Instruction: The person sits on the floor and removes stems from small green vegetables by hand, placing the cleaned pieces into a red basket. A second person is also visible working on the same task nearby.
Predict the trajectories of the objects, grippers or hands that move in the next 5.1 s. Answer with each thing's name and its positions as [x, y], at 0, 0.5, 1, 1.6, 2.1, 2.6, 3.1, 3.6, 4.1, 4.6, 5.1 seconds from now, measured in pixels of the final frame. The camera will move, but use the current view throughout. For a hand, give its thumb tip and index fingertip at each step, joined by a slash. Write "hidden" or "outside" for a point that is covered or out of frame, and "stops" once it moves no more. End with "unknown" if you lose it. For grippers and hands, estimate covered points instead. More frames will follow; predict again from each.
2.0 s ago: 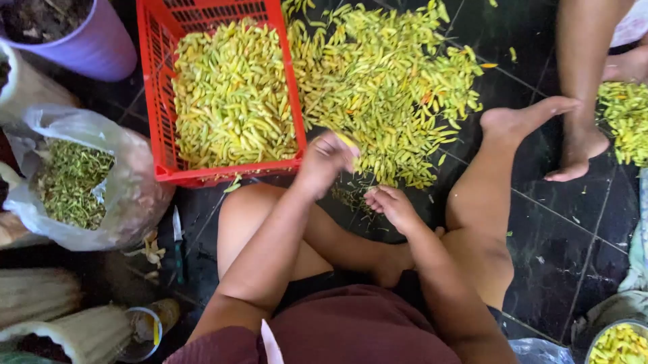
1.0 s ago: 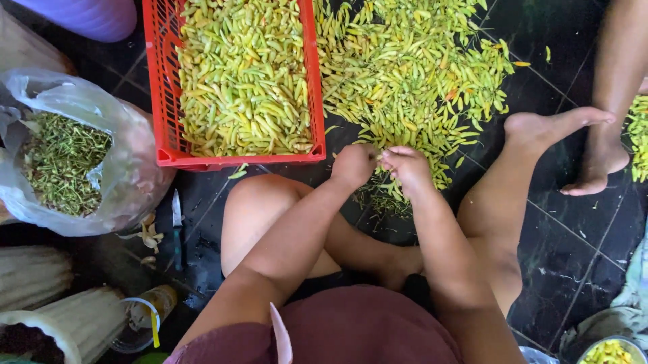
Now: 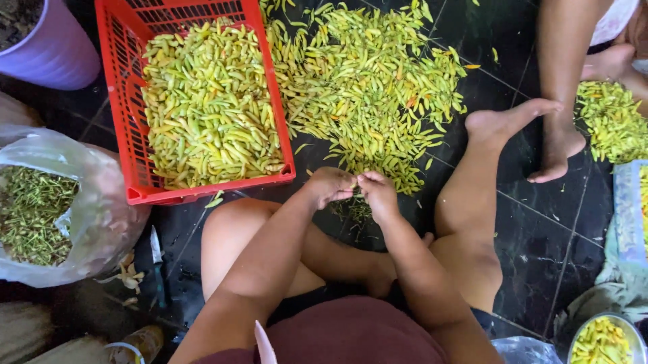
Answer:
handful of small green chilies: [354, 186] [345, 182] [355, 179] [347, 174] [357, 196] [350, 173] [343, 171] [353, 197] [350, 178] stops
left hand: [356, 179]/[353, 179] [355, 169]/[355, 173] [366, 186]/[356, 177] [355, 178]/[354, 175] [369, 186]/[352, 182] [361, 173]/[356, 173] [359, 180]/[353, 173] [364, 187]/[354, 181] [367, 181]/[354, 176] [351, 166]/[349, 166] [358, 181]/[348, 174]
right hand: [358, 178]/[357, 179] [385, 167]/[389, 154] [362, 186]/[362, 176] [383, 189]/[386, 186] [360, 194]/[361, 188] [370, 181]/[369, 181] [378, 169]/[379, 170] [380, 177]/[382, 179] [358, 183]/[363, 178] [368, 179]/[365, 177] [365, 179]/[365, 175]

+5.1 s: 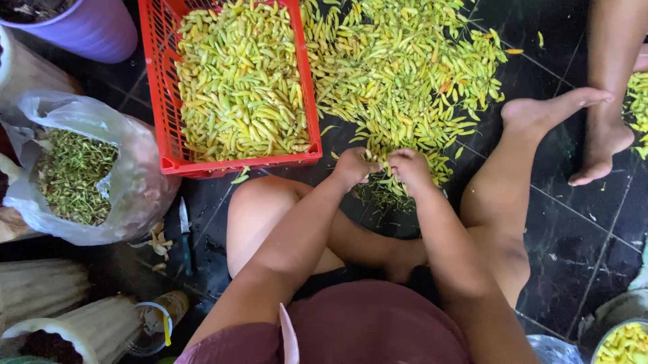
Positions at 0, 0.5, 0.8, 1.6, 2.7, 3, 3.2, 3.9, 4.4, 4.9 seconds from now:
handful of small green chilies: [370, 158] [366, 173] [357, 145] [333, 106] hidden hidden hidden hidden hidden hidden
left hand: [382, 162]/[371, 155] [375, 163]/[370, 163] [366, 149]/[360, 149] [340, 106]/[341, 104] [384, 176]/[372, 187] [377, 166]/[375, 158] [383, 167]/[372, 161] [384, 159]/[385, 165] [379, 166]/[375, 165] [384, 158]/[378, 157]
right hand: [389, 161]/[389, 157] [385, 151]/[385, 151] [379, 158]/[382, 154] [396, 152]/[398, 151] [390, 165]/[392, 167] [402, 190]/[405, 194] [397, 191]/[402, 190] [387, 173]/[386, 170] [394, 183]/[397, 184] [386, 176]/[390, 183]

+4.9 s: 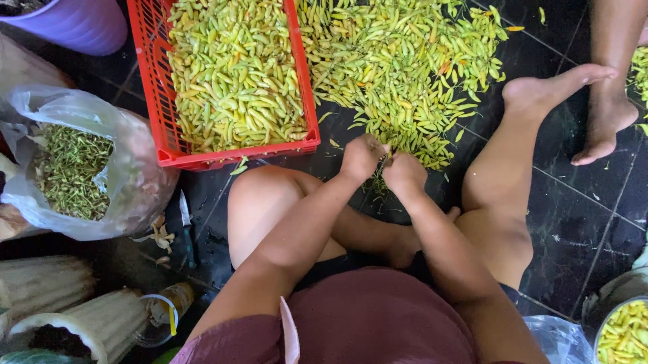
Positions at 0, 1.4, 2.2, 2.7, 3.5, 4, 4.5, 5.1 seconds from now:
handful of small green chilies: [379, 151] [373, 150] [368, 138] [366, 140] [372, 144] [361, 147] [375, 155] [378, 162]
left hand: [385, 143]/[379, 142] [379, 144]/[375, 151] [379, 140]/[374, 141] [370, 137]/[356, 133] [374, 134]/[374, 141] [365, 129]/[368, 133] [386, 165]/[378, 156] [380, 168]/[380, 167]
right hand: [387, 161]/[391, 168] [377, 154]/[378, 147] [380, 151]/[387, 160] [380, 160]/[377, 157] [381, 152]/[379, 150] [408, 151]/[408, 147] [396, 161]/[395, 156] [385, 161]/[385, 152]

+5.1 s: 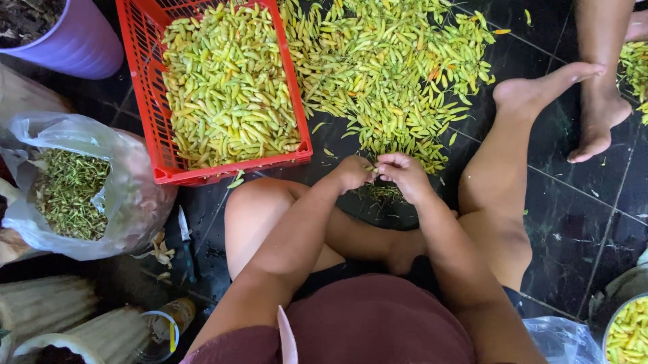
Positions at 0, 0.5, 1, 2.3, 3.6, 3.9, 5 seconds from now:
handful of small green chilies: [371, 169] [368, 166] [363, 153] [358, 161] [371, 158] [376, 157] [365, 146]
left hand: [373, 175]/[374, 174] [374, 169]/[369, 167] [365, 151]/[366, 146] [364, 140]/[362, 150] [378, 164]/[367, 158] [381, 163]/[374, 158] [373, 152]/[366, 132]
right hand: [378, 168]/[377, 159] [378, 166]/[378, 167] [387, 157]/[386, 156] [383, 162]/[384, 158] [381, 158]/[380, 158] [384, 157]/[387, 160] [379, 174]/[381, 168]

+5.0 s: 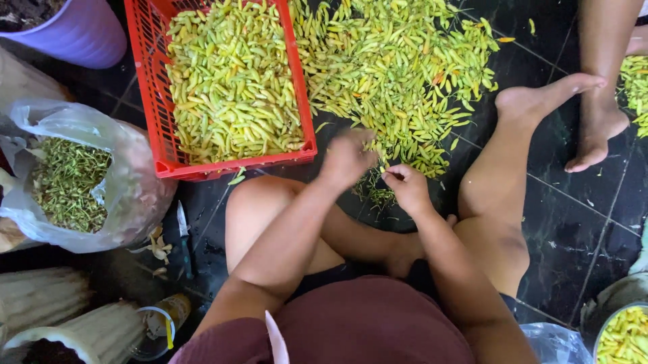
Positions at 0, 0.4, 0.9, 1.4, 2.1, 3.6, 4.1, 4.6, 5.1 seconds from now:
left hand: [378, 154]/[373, 134] [382, 149]/[384, 142] [291, 115]/[280, 99] [260, 169]/[254, 154] [219, 247]/[220, 233] [293, 279]/[293, 264] [263, 284]/[261, 279] [239, 279]/[237, 262] [227, 281]/[221, 254]
right hand: [382, 176]/[385, 171] [391, 174]/[390, 171] [415, 192]/[412, 190] [481, 261]/[476, 254] outside outside unknown

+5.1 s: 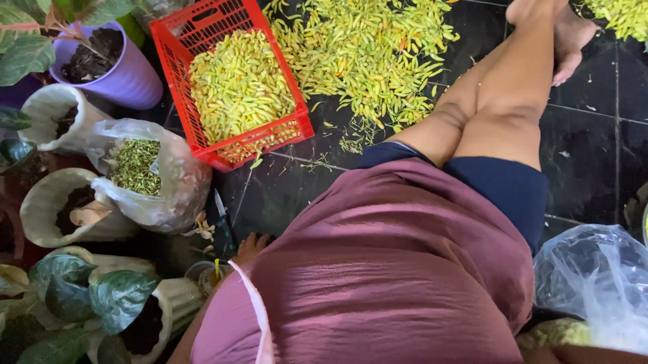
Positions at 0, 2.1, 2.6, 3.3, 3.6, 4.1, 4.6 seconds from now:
left hand: [270, 252]/[262, 234] [103, 283]/[125, 300] [259, 194]/[258, 207] [401, 141]/[400, 130] [406, 139]/[416, 123] [376, 128]/[377, 115] [386, 114]/[383, 112]
right hand: [540, 75]/[541, 71] outside outside/[645, 2] [508, 100]/[507, 99] [449, 96]/[453, 92] [424, 65]/[425, 62] [401, 85]/[403, 83]

